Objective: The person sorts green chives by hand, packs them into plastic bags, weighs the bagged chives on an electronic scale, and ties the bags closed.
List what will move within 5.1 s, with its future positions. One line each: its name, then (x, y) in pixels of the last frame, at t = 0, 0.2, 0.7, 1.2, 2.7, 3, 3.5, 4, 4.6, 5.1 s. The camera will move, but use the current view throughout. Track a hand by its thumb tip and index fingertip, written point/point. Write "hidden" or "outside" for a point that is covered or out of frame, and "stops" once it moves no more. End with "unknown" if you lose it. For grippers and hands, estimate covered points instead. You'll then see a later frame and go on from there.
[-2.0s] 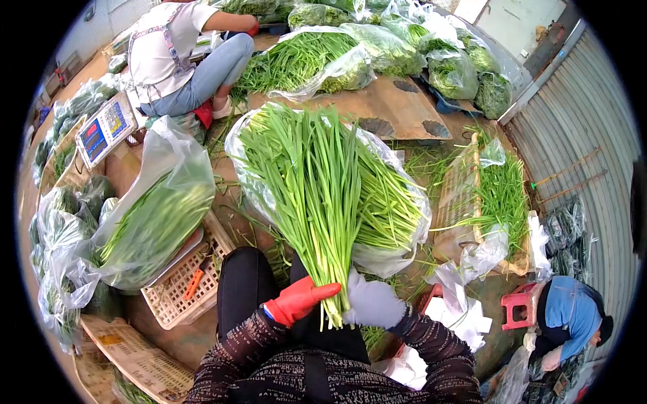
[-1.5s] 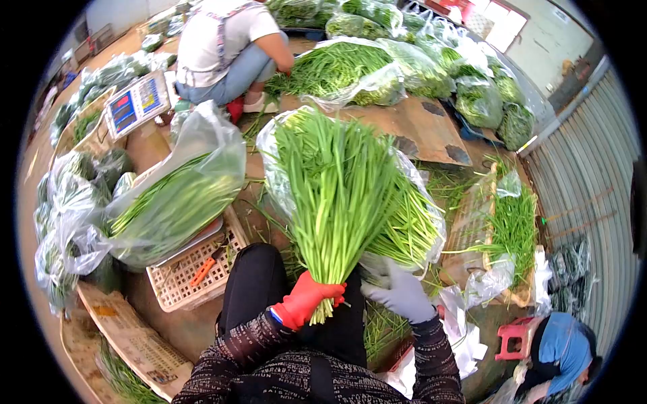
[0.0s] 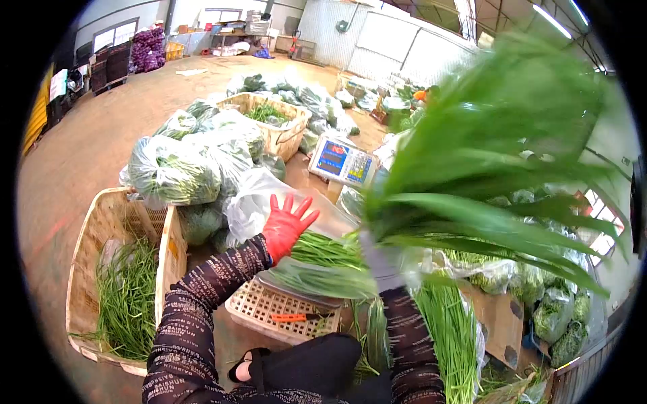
bunch of green chives: (470, 172) (296, 236) (314, 240) (314, 240) hidden hidden hidden hidden hidden hidden
clear plastic bag of chives: (308, 252) (295, 251) (314, 257) (316, 255) (325, 250) stops
bunch of green chives: hidden hidden hidden hidden (435, 372) (436, 375) (436, 370) (444, 369) (430, 378) (437, 339)
left hand: (289, 238)/(315, 206) (251, 202)/(261, 184) (252, 211)/(278, 209) (243, 216)/(271, 204) outside outside outside (421, 403)/outside outside (425, 373)/(433, 375)
right hand: (358, 232)/(370, 218) (353, 284)/(350, 259) (381, 256)/(384, 241) (393, 248)/(394, 240) outside outside outside outside outside outside

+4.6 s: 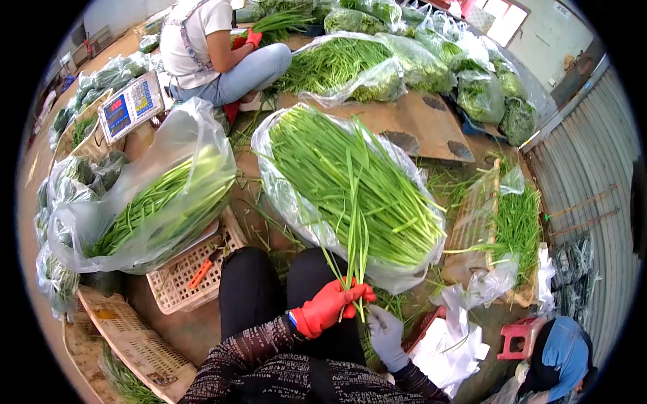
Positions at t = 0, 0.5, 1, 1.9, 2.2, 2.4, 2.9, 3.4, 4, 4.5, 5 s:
bunch of green chives: (356, 242) (313, 200) (329, 209) (325, 188) (318, 193) (315, 193) (315, 208) (311, 204) (300, 225) (305, 238) (314, 238)
left hand: (361, 290)/(367, 294) (332, 251)/(349, 243) (338, 256)/(353, 257) (359, 253)/(369, 252) (356, 254)/(368, 250) (352, 251)/(364, 244) (351, 257)/(356, 240) (337, 247)/(358, 261) (339, 267)/(352, 263) (350, 282)/(358, 279) (364, 278)/(366, 277)
right hand: (370, 319)/(367, 305) (424, 284)/(429, 278) (430, 221)/(432, 215) (408, 275)/(419, 255) (364, 305)/(363, 301) (382, 340)/(387, 333) (415, 213)/(425, 192) (367, 281)/(378, 265) (429, 243)/(431, 237) (428, 226)/(430, 224) (402, 258)/(417, 245)

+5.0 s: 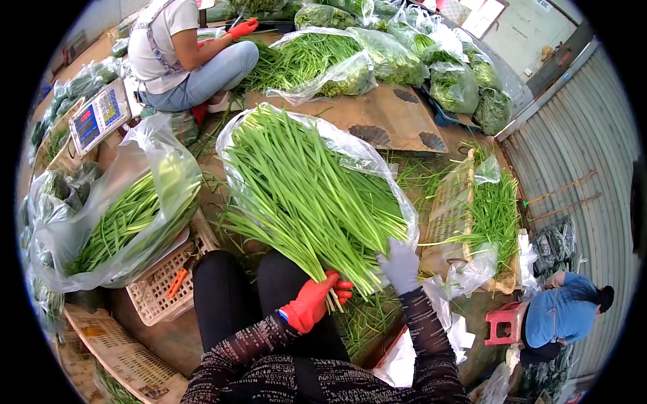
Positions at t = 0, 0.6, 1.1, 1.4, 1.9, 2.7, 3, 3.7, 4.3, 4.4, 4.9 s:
bunch of green chives: (283, 240) (291, 243) (282, 228) (277, 227) (370, 195) (363, 231) (77, 54) (97, 225) hidden hidden hidden
left hand: (337, 278)/(340, 276) (346, 283)/(351, 266) (323, 283)/(333, 276) (324, 283)/(335, 283) (338, 287)/(333, 255) (279, 295)/(285, 272) (118, 239)/(117, 216) (53, 252)/(50, 225) (311, 297)/(326, 265) (336, 303)/(353, 274) (341, 302)/(352, 282)
right hand: (375, 255)/(389, 242) (379, 254)/(383, 242) (380, 273)/(377, 264) (349, 273)/(346, 267) (337, 275)/(326, 262) (383, 257)/(355, 218) (95, 155)/(99, 141) (131, 198)/(113, 171) (389, 235)/(394, 210) (386, 244)/(394, 216) (379, 253)/(391, 218)

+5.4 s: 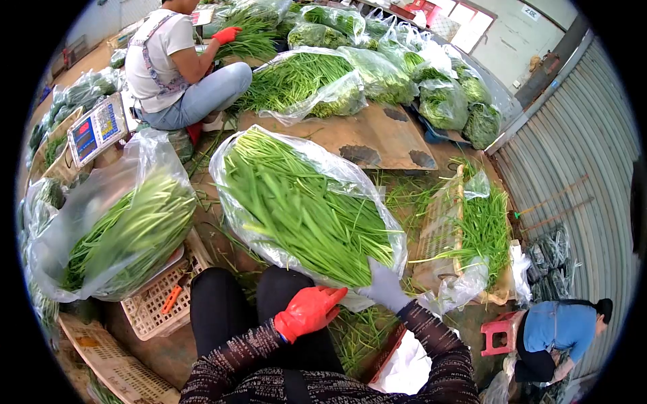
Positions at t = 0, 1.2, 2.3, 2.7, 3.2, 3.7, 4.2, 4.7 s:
bunch of green chives: (308, 224) (295, 225) (299, 223) (299, 231) (291, 230) (282, 196) (302, 224) (356, 251)
left hand: (337, 311)/(344, 292) (343, 278)/(340, 265) (322, 299)/(336, 291) (309, 296)/(329, 293) (316, 309)/(318, 283) (258, 286)/(285, 278) (290, 312)/(277, 273) (304, 336)/(310, 284)
right hand: (354, 292)/(369, 255) (360, 280)/(373, 245) (302, 327)/(336, 290) (378, 278)/(381, 267) (317, 302)/(327, 278) (345, 305)/(343, 292) (294, 302)/(296, 270) (329, 292)/(310, 279)

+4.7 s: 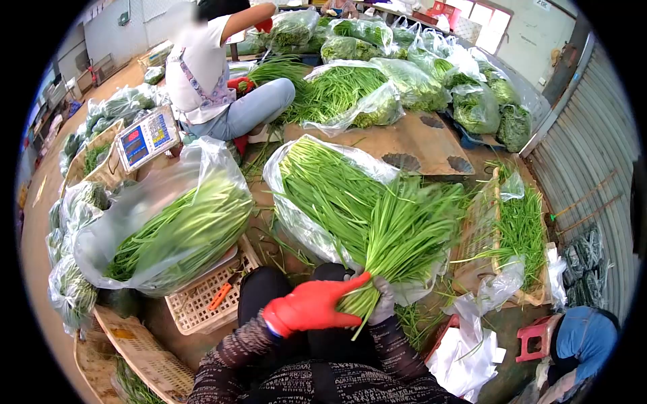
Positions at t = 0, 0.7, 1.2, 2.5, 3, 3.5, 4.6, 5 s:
clear plastic bag of chives: (170, 224) (170, 224) (170, 224) (170, 224) (171, 242) (209, 234) (172, 225) (170, 220)
bunch of green chives: (404, 242) (393, 248) (395, 253) (404, 209) (180, 64) (191, 217) hidden hidden
left hand: (357, 319)/(365, 271) (368, 272)/(370, 256) (376, 275)/(372, 279) (375, 287)/(341, 230) (129, 198)/(118, 146) (153, 260)/(157, 240) (85, 234)/(84, 230) (86, 227)/(86, 214)
right hand: (379, 282)/(361, 271) (392, 296)/(371, 286) (394, 302)/(362, 291) (303, 274)/(293, 267) (150, 224)/(161, 180) (248, 188)/(256, 185) (221, 132)/(223, 132) (218, 143)/(219, 141)

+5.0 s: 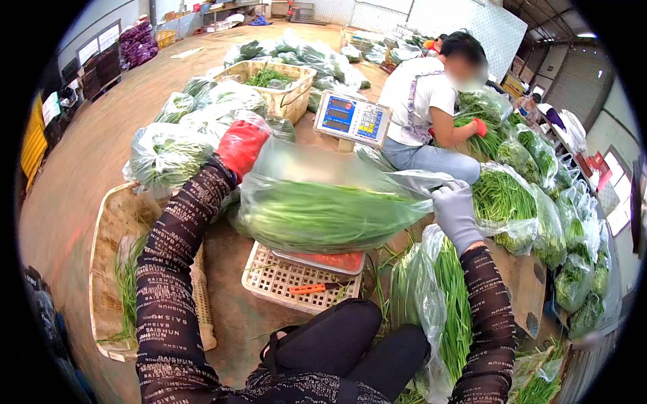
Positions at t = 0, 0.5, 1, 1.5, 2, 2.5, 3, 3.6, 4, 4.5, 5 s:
bunch of green chives: hidden hidden hidden hidden (458, 342) (457, 335) (463, 325) (484, 322) (479, 333) (504, 330) (557, 355)
left hand: (257, 140)/(265, 131) (354, 235)/(370, 221) (436, 390)/(455, 383) (439, 381)/(443, 378) (433, 380)/(431, 377) (421, 385)/(421, 382) (444, 385)/(457, 375) (431, 388)/(449, 381) (444, 382)/(465, 375) (436, 382)/(450, 378) (454, 400)/(473, 385)
right hand: (439, 197)/(441, 196) (495, 285)/(501, 264) (451, 383)/(467, 370) (442, 387)/(463, 367) (438, 388)/(465, 369) (458, 381)/(479, 364) (462, 378)/(475, 367) (480, 373)/(499, 362) (462, 388)/(472, 374) (497, 386)/(508, 373) (529, 393)/(534, 386)

